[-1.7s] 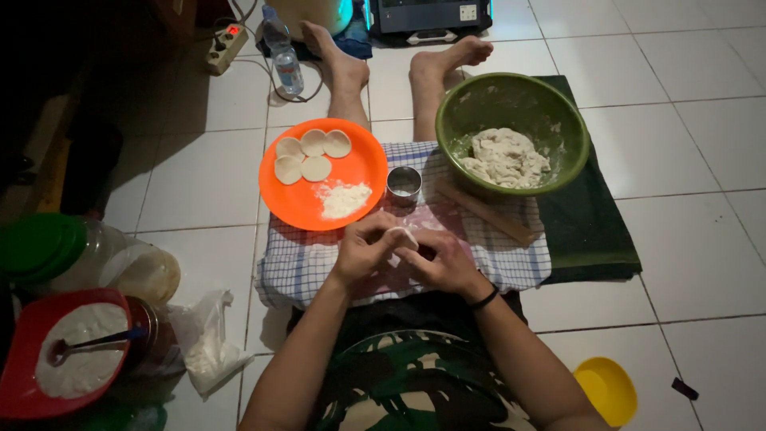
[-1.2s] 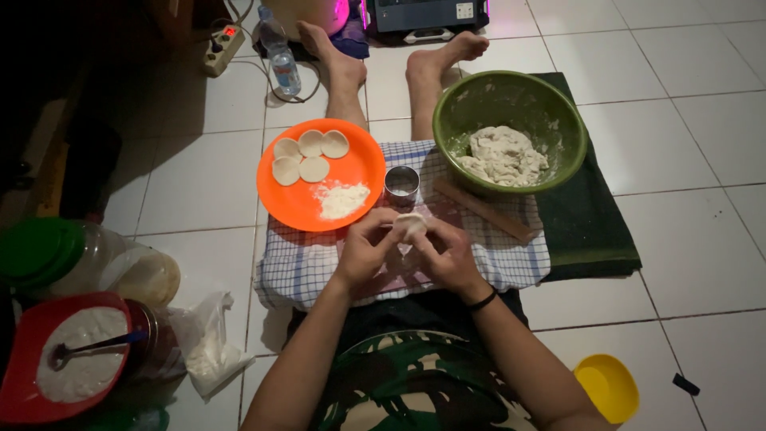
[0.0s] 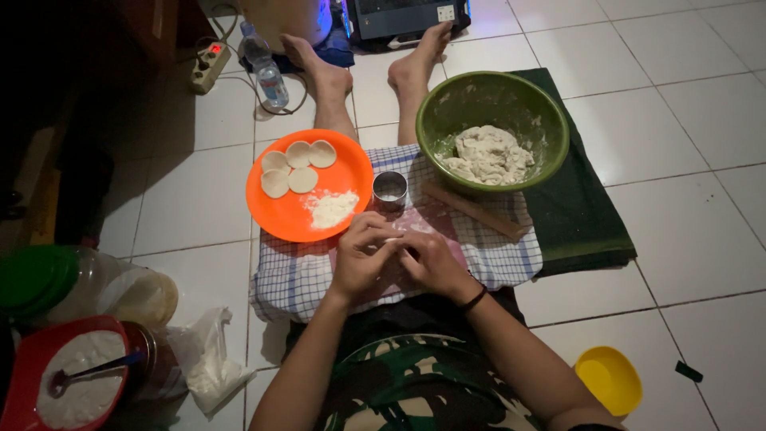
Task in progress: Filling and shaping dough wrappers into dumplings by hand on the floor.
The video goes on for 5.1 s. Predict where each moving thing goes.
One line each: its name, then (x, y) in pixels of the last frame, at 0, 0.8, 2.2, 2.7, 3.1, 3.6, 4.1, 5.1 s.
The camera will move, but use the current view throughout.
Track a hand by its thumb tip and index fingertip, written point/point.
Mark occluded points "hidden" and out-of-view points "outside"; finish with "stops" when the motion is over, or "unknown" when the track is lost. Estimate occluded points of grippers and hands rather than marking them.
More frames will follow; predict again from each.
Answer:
small round dough wrapper: (394, 242) (400, 232) (401, 227) (391, 236) (402, 243) (403, 248) (391, 244) (398, 237)
left hand: (405, 244)/(403, 235) (397, 227)/(401, 223) (364, 214)/(375, 220) (386, 227)/(386, 222) (399, 241)/(402, 224) (409, 252)/(405, 241) (404, 241)/(398, 221) (403, 243)/(404, 219)
right hand: (397, 254)/(392, 250) (392, 240)/(399, 251) (389, 243)/(395, 247) (383, 257)/(398, 257) (388, 250)/(402, 266) (399, 252)/(398, 260) (384, 265)/(401, 265) (399, 253)/(403, 257)

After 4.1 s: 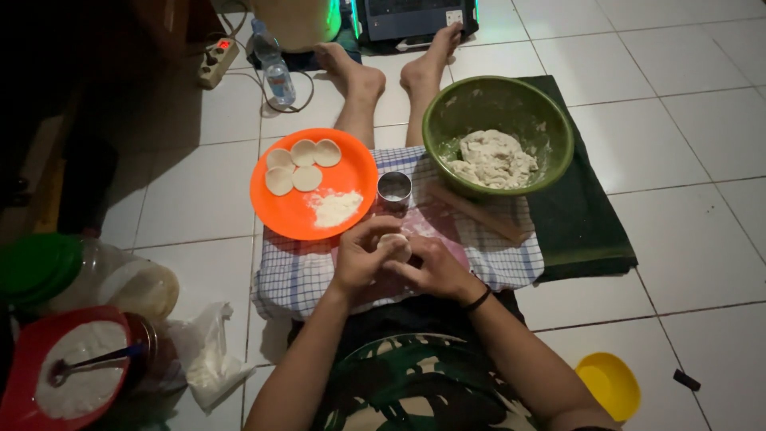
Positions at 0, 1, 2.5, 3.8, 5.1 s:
left hand: (408, 244)/(403, 223) (407, 245)/(408, 222) (409, 243)/(413, 239) (397, 234)/(396, 227) (396, 241)/(395, 233)
right hand: (388, 267)/(404, 267) (403, 256)/(407, 260) (402, 253)/(405, 256) (393, 249)/(395, 239) (394, 259)/(400, 258)

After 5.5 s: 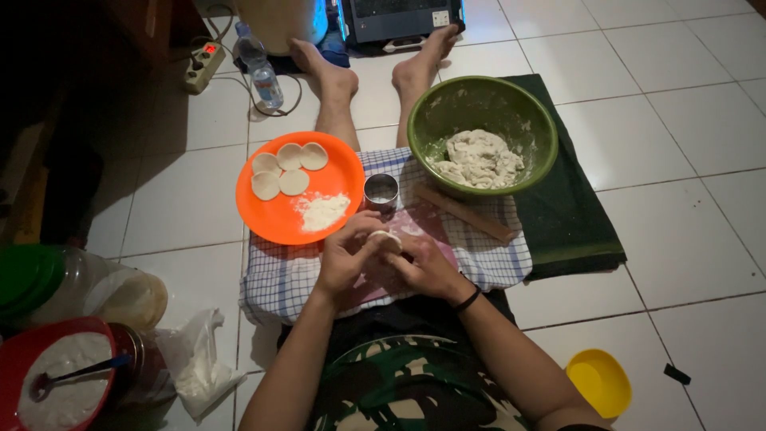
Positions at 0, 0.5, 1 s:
right hand: (385, 257)/(389, 262) (380, 264)/(378, 248) (387, 255)/(384, 252)

